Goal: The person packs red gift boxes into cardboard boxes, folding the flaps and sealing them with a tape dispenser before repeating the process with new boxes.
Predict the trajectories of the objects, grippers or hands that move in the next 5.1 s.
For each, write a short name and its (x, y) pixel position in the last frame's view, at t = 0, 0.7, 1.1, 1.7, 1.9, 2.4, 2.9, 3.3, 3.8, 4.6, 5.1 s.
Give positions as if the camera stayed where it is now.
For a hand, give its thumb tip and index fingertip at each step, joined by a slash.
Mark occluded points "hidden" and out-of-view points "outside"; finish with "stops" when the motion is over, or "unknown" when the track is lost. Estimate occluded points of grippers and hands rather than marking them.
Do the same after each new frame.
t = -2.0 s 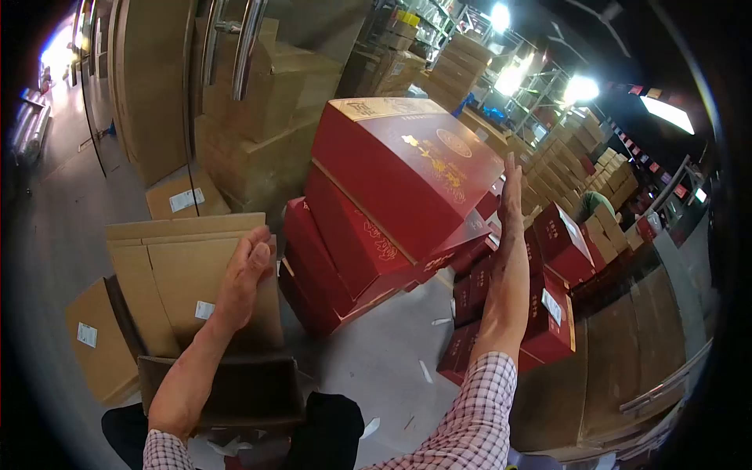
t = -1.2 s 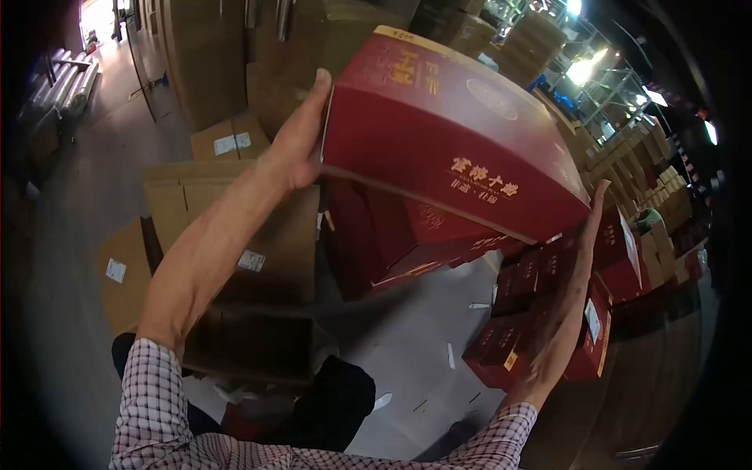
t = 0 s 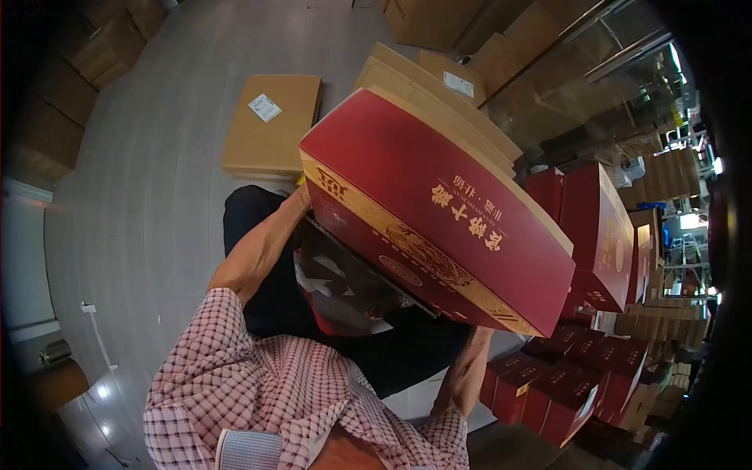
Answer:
red gift box: (437, 211) (400, 234) (371, 225) (403, 228) stops
brown cardboard box: (394, 288) (394, 288) (388, 240) (392, 242) (394, 239) (393, 248) (386, 241) (385, 241) (379, 238) (390, 233) (372, 232)
left hand: (338, 153)/(356, 142) (338, 153)/(350, 157) (321, 145)/(334, 148) (334, 185)/(338, 193) (347, 191)/(333, 183) (348, 202)/(344, 189) (347, 203)/(347, 191) (348, 203)/(346, 192) (324, 183)/(335, 191) (336, 209)/(327, 197) (336, 206)/(324, 195)
right hand: (474, 360)/(464, 355) (486, 274)/(472, 271) (396, 238)/(407, 229) (334, 197)/(335, 197) (346, 210)/(361, 212) (460, 274)/(479, 279) (419, 265)/(432, 264) (402, 276)/(415, 288) (405, 257)/(433, 248) (487, 265)/(478, 268) (347, 170)/(350, 180)

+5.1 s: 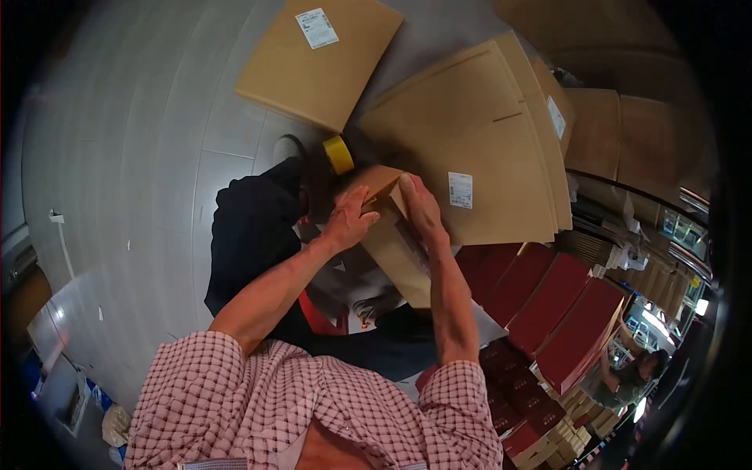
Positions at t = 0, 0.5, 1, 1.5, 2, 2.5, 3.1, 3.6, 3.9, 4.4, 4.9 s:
brown cardboard box: (397, 239) (397, 239) (387, 233) (376, 222) (376, 229) (385, 230) (381, 226) (383, 226) (385, 231) (389, 237) (400, 249)
yellow-orange tape dispenser: (338, 155) (338, 155) (338, 155) (338, 155) (348, 164) (363, 161) (407, 200) (427, 225) (430, 240) (447, 296) (445, 309)
left hand: (376, 215)/(364, 187) (378, 209)/(363, 187) (377, 205)/(367, 187) (378, 204)/(373, 189) (378, 206)/(372, 189) (381, 208)/(366, 192) (382, 201)/(351, 171) (383, 205)/(368, 175) (383, 204)/(379, 176) (380, 203)/(391, 178) (383, 208)/(396, 184)
right hand: (406, 176)/(400, 178) (402, 181)/(413, 182) (405, 181)/(407, 187) (336, 142)/(364, 147) (332, 139)/(351, 155) (352, 133)/(359, 145) (401, 168)/(428, 160) (431, 209)/(452, 188) (440, 233)/(459, 206) (458, 313)/(471, 278) (457, 329)/(460, 303)

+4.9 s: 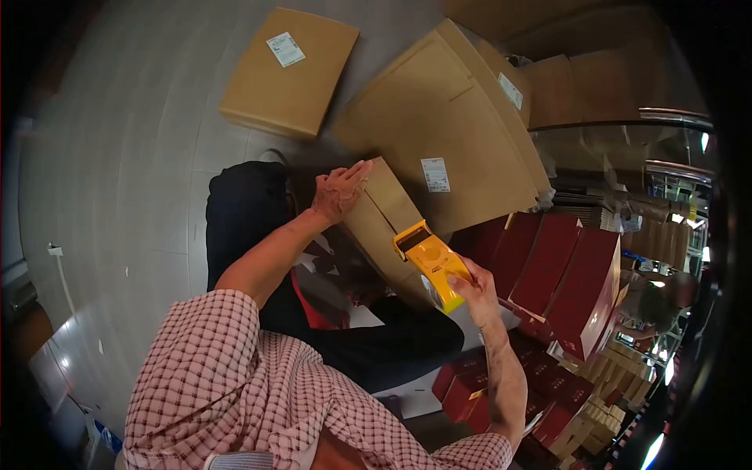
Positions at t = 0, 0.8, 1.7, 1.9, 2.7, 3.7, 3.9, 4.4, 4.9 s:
brown cardboard box: (383, 226) (391, 233) (399, 242) (399, 240) (403, 240) (413, 248) (408, 248) (418, 259) (420, 262)
yellow-orange tape dispenser: (435, 266) (438, 276) (436, 283) (437, 280) (458, 308) (453, 296) (463, 312) (476, 333) (472, 332)
left hand: (361, 188)/(369, 165) (360, 211)/(371, 167) (349, 230)/(384, 182) (347, 227)/(384, 178) (349, 226)/(387, 176) (453, 260)/(458, 248) (456, 275)/(451, 265) (456, 274)/(456, 265) (451, 273)/(449, 264)
right hand: (450, 279)/(448, 257) (451, 289)/(451, 270) (437, 286)/(436, 276) (436, 280)/(435, 275) (464, 307)/(463, 296) (455, 299)/(459, 285) (465, 316)/(470, 300) (479, 336)/(478, 326) (474, 334)/(473, 325)

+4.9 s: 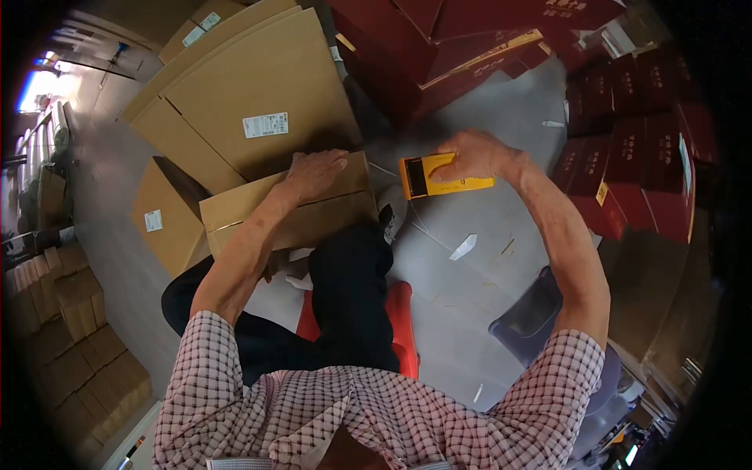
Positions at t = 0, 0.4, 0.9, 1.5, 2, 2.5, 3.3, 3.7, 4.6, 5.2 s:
brown cardboard box: (291, 209) (298, 205) (305, 204) (296, 201) (284, 196) (280, 229) (286, 210) (233, 232) (246, 221) (255, 221)
yellow-orange tape dispenser: (442, 175) (454, 178) (457, 181) (414, 174) (384, 177) (310, 171) (130, 244) (161, 253) (307, 202) (438, 238)
left hand: (342, 164)/(343, 156) (351, 157)/(342, 160) (369, 142)/(351, 145) (391, 165)/(389, 138) (300, 146)/(282, 127) (180, 201)/(194, 208) (205, 194)/(224, 191) (178, 221)/(182, 212) stops
right hand: (437, 178)/(440, 165) (438, 181)/(437, 162) (440, 180)/(443, 167) (413, 185)/(410, 178) (394, 184)/(387, 179) (356, 185)/(348, 169) (214, 217)/(256, 199) (183, 238)/(213, 212) (332, 192)/(349, 172) (430, 252)/(445, 253)

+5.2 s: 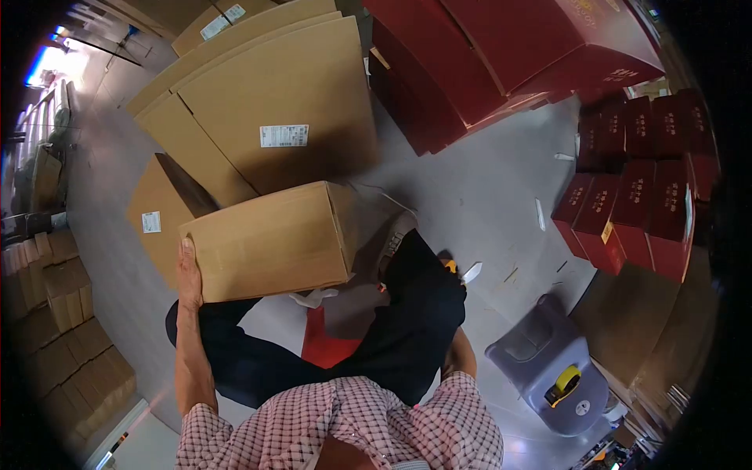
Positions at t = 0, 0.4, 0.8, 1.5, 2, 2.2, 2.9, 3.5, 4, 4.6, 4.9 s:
brown cardboard box: (270, 242) (272, 241) (282, 245) (298, 251) (296, 229) (289, 210) (138, 215) (152, 218) stops
yellow-orange tape dispenser: (451, 268) (434, 284) (412, 304) (412, 304) (412, 304) (412, 304) hidden hidden hidden hidden hidden
brown cardboard box: (268, 112) (268, 112) (268, 112) (268, 112) (268, 112) (268, 112) (268, 112) (268, 112) (274, 125) (263, 221) (295, 202)
left hand: (184, 238)/(190, 230) (181, 239)/(199, 232) (202, 223)/(232, 218) (209, 241)/(233, 237) (201, 241)/(223, 228) (187, 243)/(212, 228) (57, 283)/(64, 265) (157, 265)/(138, 261) (149, 271)/(132, 268) (111, 252)/(104, 238) (159, 230)/(160, 215)
right hand: (439, 279)/(452, 280) (429, 171)/(431, 162) (333, 163)/(304, 180) (340, 180)/(324, 197) (353, 180)/(335, 189) (337, 198)/(335, 184) (61, 199)/(97, 185) (274, 116)/(275, 72) (294, 89)/(285, 46) (305, 259)/(297, 244) (348, 241)/(361, 208)

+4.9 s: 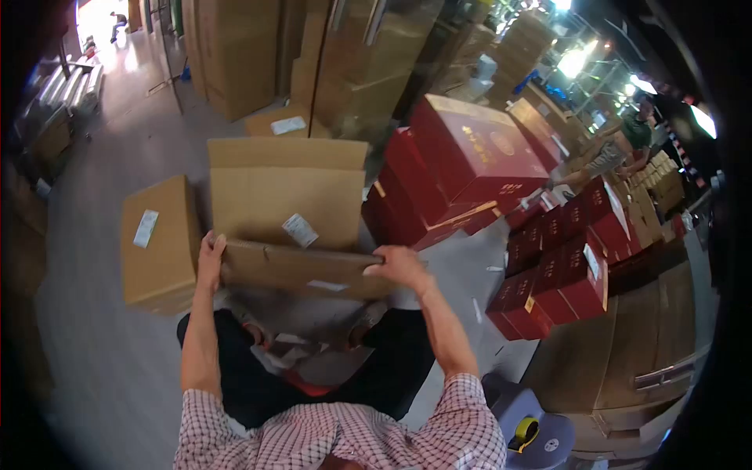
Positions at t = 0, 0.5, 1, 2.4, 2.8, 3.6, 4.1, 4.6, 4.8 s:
brown cardboard box: (305, 269) (310, 275) (310, 274) (307, 285) (303, 283) (303, 283) (311, 285) (302, 289) (294, 297)
left hand: (220, 237)/(213, 231) (236, 244)/(203, 240) (236, 253)/(208, 240) (249, 278)/(236, 259) (247, 276)/(237, 253) (248, 272)/(239, 260) (235, 288)/(231, 279) stops
right hand: (369, 268)/(376, 254) (392, 271)/(400, 273) (391, 251)/(408, 258) (358, 277)/(361, 278) (349, 286)/(367, 278) (337, 302)/(359, 296) (335, 293)/(343, 266) (275, 220)/(279, 224) (242, 250)/(253, 256)

